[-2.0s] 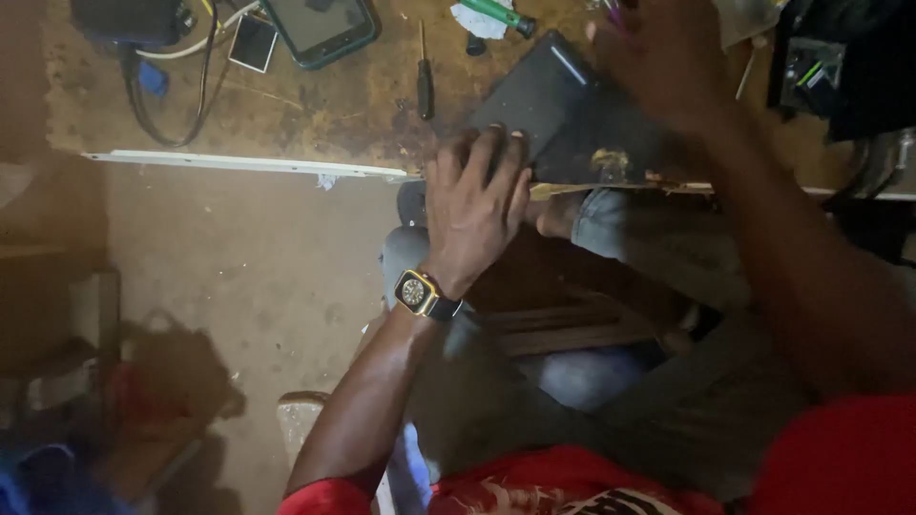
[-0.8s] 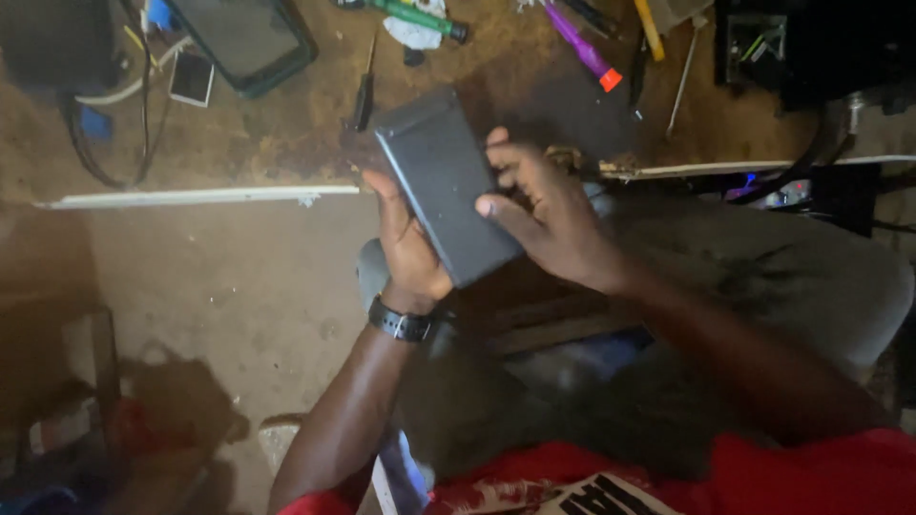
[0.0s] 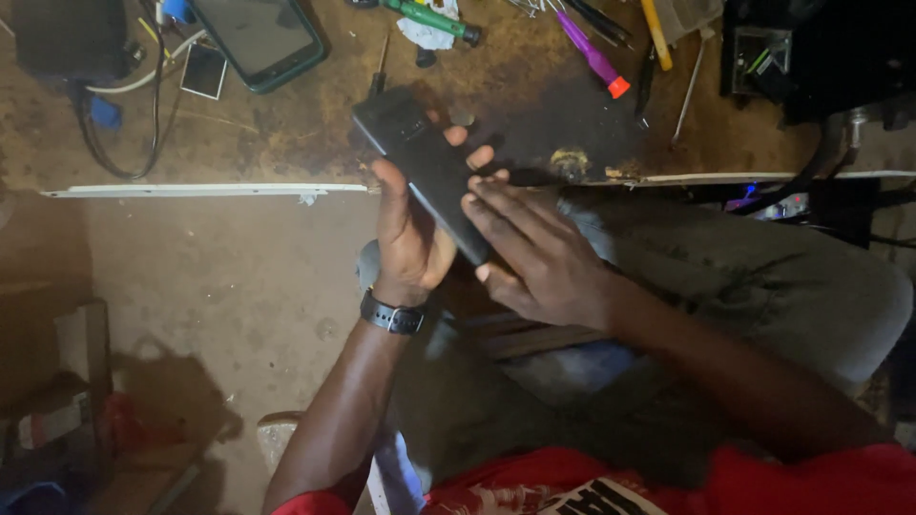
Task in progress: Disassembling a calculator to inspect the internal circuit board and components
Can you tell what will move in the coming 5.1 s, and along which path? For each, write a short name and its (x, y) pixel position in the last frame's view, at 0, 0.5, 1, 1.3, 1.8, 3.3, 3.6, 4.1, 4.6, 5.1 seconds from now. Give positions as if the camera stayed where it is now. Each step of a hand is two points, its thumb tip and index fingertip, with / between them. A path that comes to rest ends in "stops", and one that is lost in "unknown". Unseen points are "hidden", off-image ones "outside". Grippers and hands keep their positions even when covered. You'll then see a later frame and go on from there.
Casio calculator body with green circuit board: (426, 175) (434, 165) (449, 168) (447, 164) (437, 163) (440, 160) (439, 160) (439, 157) (449, 151) (448, 158)
dark calculator back cover: (429, 172) (439, 162) (453, 165) (452, 162) (441, 160) (445, 157) (443, 157) (443, 154) (453, 148) (452, 155)
left hand: (379, 163)/(443, 128) (448, 184)/(445, 133) (468, 187)/(423, 123) (471, 191)/(405, 125) (489, 212)/(433, 127) (493, 207)/(394, 128) (496, 208)/(391, 128) (501, 214)/(400, 129) (505, 223)/(419, 135) (508, 223)/(420, 132)
right hand: (472, 268)/(460, 202) (506, 248)/(476, 190) (518, 250)/(480, 192) (519, 245)/(480, 193) (515, 240)/(479, 204) (513, 235)/(499, 206) (505, 229)/(493, 204) (513, 228)/(500, 213) (506, 232)/(497, 214) (515, 237)/(496, 213)

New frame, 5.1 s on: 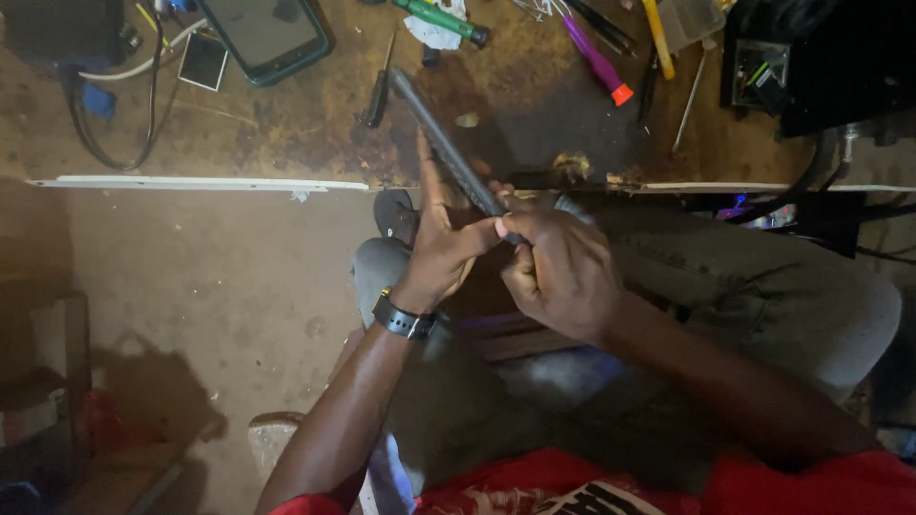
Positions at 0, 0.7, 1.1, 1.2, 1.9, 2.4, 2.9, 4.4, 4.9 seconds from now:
Casio calculator body with green circuit board: (454, 160) (453, 154) (454, 156) (453, 162) (426, 167) (429, 162) (437, 158) (427, 153) (429, 153)
dark calculator back cover: (458, 157) (459, 151) (460, 153) (463, 153) (443, 158) (459, 149) (501, 132) (545, 89) (528, 96)
left hand: (511, 227)/(424, 132) (514, 224)/(412, 127) (513, 229)/(420, 142) (516, 232)/(418, 132) (466, 232)/(494, 143) (387, 173)/(475, 130) (381, 169)/(447, 124) (370, 165)/(461, 126) (375, 163)/(470, 134)
right hand: (521, 241)/(503, 217) (513, 236)/(496, 208) (506, 236)/(498, 210) (512, 233)/(509, 206) (469, 258)/(476, 210) (490, 248)/(497, 194) (526, 215)/(533, 160) (568, 139)/(574, 111) (552, 156)/(574, 103)

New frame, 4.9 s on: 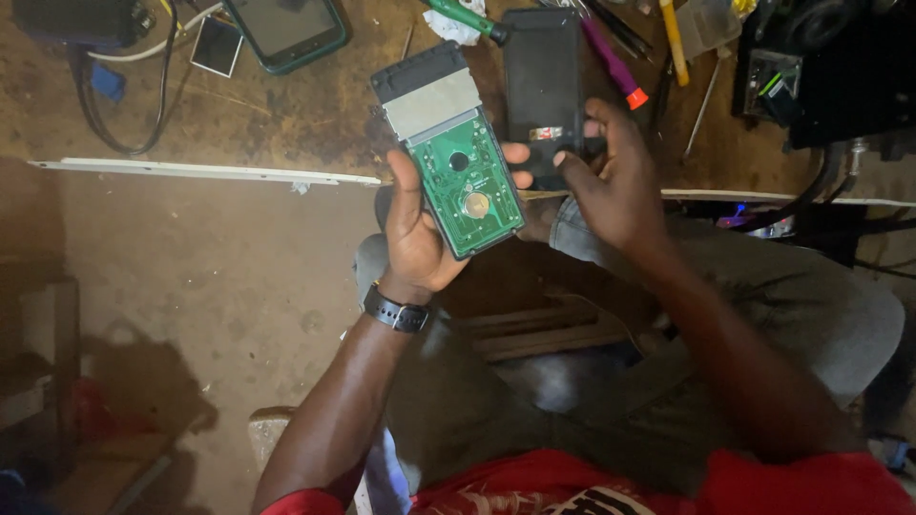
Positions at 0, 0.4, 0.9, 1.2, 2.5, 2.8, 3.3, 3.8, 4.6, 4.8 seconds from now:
Casio calculator body with green circuit board: (447, 150) (450, 152) (478, 162) (480, 163) (502, 212) (505, 212) (515, 217) (518, 222) (523, 236) (495, 206)
left hand: (391, 158)/(489, 133) (398, 159)/(499, 140) (439, 176)/(530, 159) (441, 179)/(533, 163) (441, 296)/(601, 226) (441, 295)/(604, 227) (439, 294)/(607, 228) (444, 309)/(603, 227) (457, 328)/(599, 223) (434, 258)/(565, 200)
right hand: (565, 158)/(589, 106) (545, 192)/(548, 164) (504, 226)/(506, 201) (507, 226)/(510, 204) (562, 315)/(572, 285) (556, 319)/(569, 286) (550, 318)/(572, 290) (552, 330)/(573, 297) (567, 303)/(577, 284) (569, 281)/(558, 254)

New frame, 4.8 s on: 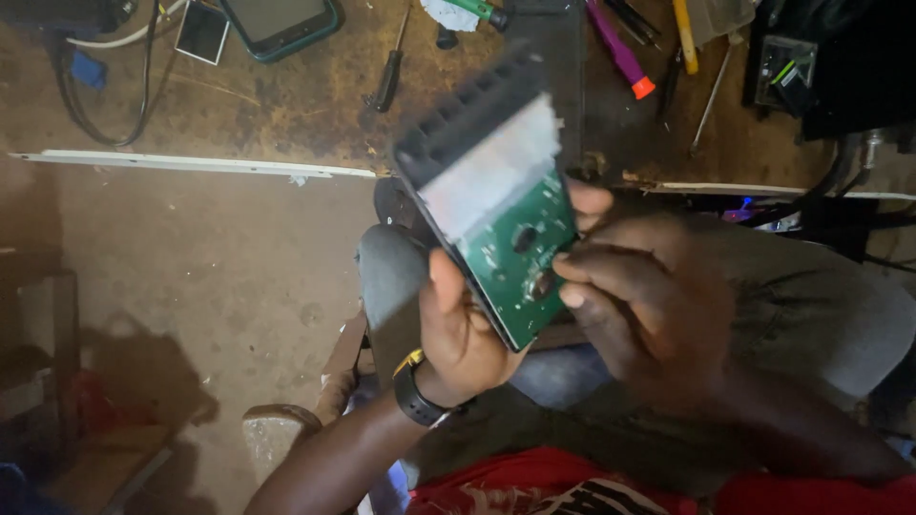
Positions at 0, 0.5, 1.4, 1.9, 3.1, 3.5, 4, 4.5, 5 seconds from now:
Casio calculator body with green circuit board: (498, 205) (490, 193) (539, 200) (533, 252) (478, 257) (414, 194) (421, 165) (433, 194) (412, 184)
dark calculator back cover: (550, 69) (550, 69) (550, 69) (550, 69) (550, 69) (550, 69) (550, 69) (550, 69) (608, 68)
left hand: (433, 261)/(573, 199) (472, 272)/(501, 134) (575, 312)/(542, 164) (536, 466)/(476, 333) outside/(392, 272) (449, 294)/(413, 77) (359, 157)/(475, 90) (369, 188)/(471, 144) (346, 180)/(447, 129)
right hand: (576, 284)/(564, 255) (518, 337)/(551, 258) (635, 348)/(555, 234) (644, 362)/(669, 366) (593, 372)/(563, 227) (494, 375)/(519, 281) (720, 76)/(721, 55) (590, 120)/(597, 96) (664, 100)/(657, 79)

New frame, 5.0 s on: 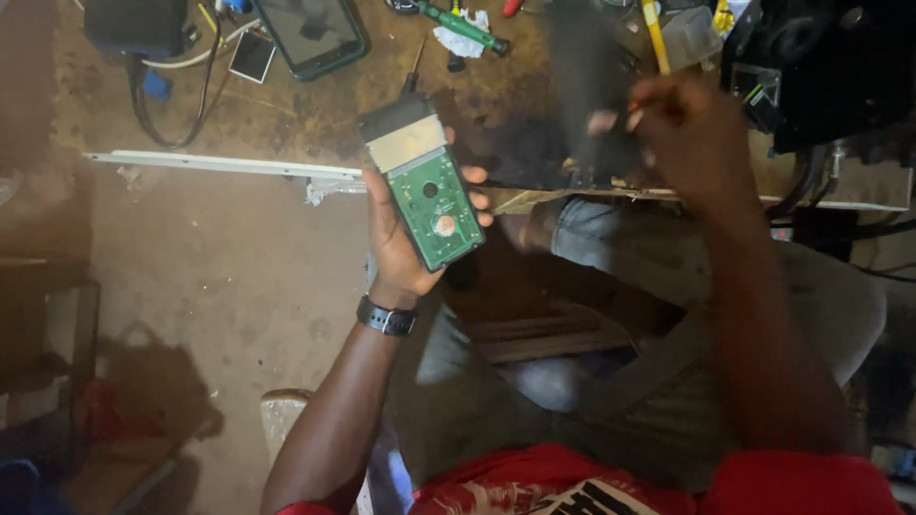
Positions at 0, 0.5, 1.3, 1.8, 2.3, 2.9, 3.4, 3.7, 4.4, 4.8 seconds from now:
Casio calculator body with green circuit board: (421, 182) (413, 180) (372, 172) (394, 175) (403, 180) (399, 180) (399, 182) (397, 183) (402, 183) (413, 186)
dark calculator back cover: (590, 86) (526, 111) stops
small black screwdriver: (412, 77) (412, 77) (486, 153) (547, 216) (494, 244) (483, 244) (484, 249) (482, 249) (479, 246) (488, 259)
left hand: (365, 175)/(452, 136) (352, 185)/(439, 134) (307, 183)/(394, 120) (329, 180)/(418, 125) (342, 178)/(440, 151) (336, 183)/(434, 159) (339, 183)/(435, 152) (337, 186)/(434, 151) (343, 176)/(439, 150) (349, 186)/(450, 141)
right hand: (640, 114)/(634, 97) (589, 122)/(582, 112) (404, 76)/(406, 86) (539, 227)/(563, 205) (475, 251)/(482, 234) (481, 252)/(468, 242) (479, 260)/(469, 243) (478, 255)/(459, 237) (476, 255)/(458, 236) (487, 262)/(476, 254)

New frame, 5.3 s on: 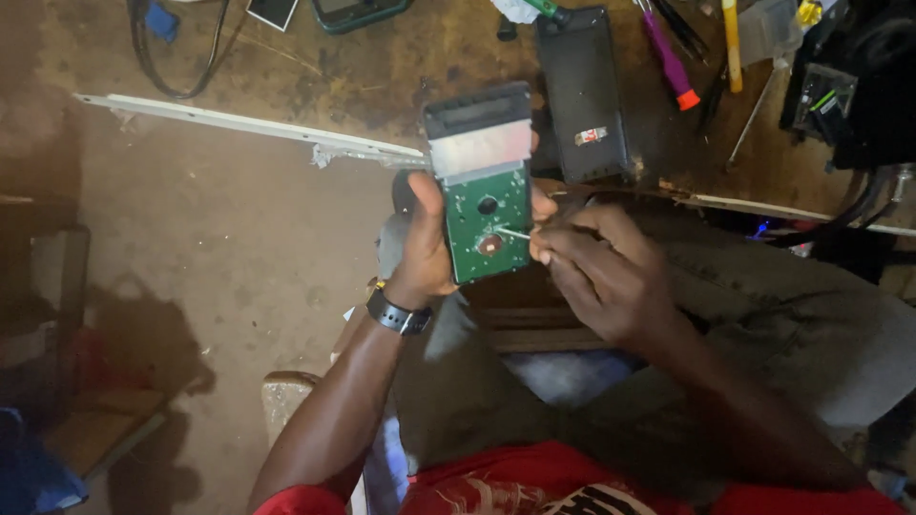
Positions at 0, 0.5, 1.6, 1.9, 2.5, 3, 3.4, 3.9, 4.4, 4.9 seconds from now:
Casio calculator body with green circuit board: (482, 183) (495, 195) (514, 173) (526, 184) (534, 196) (537, 191) (532, 195) (516, 173) (496, 158) (490, 160)
small black screwdriver: (547, 239) (544, 247) (558, 225) (562, 249) (566, 257) (566, 256) (562, 258) (574, 238) (554, 245) (547, 240)
left hand: (410, 178)/(539, 177) (415, 169)/(552, 196) (468, 161)/(549, 172) (515, 215)/(534, 173) (514, 238)/(527, 196) (525, 230)/(539, 199) (505, 243)/(531, 198) (503, 200)/(539, 165) (497, 200)/(516, 150) (498, 218)/(510, 155)
right hand: (546, 251)/(527, 240) (541, 251)/(521, 238) (559, 235)/(543, 213) (551, 256)/(538, 244) (552, 262)/(537, 256) (553, 262)/(539, 252) (552, 263)/(539, 255) (564, 240)/(555, 228) (545, 249)/(537, 237) (540, 245)/(528, 234)

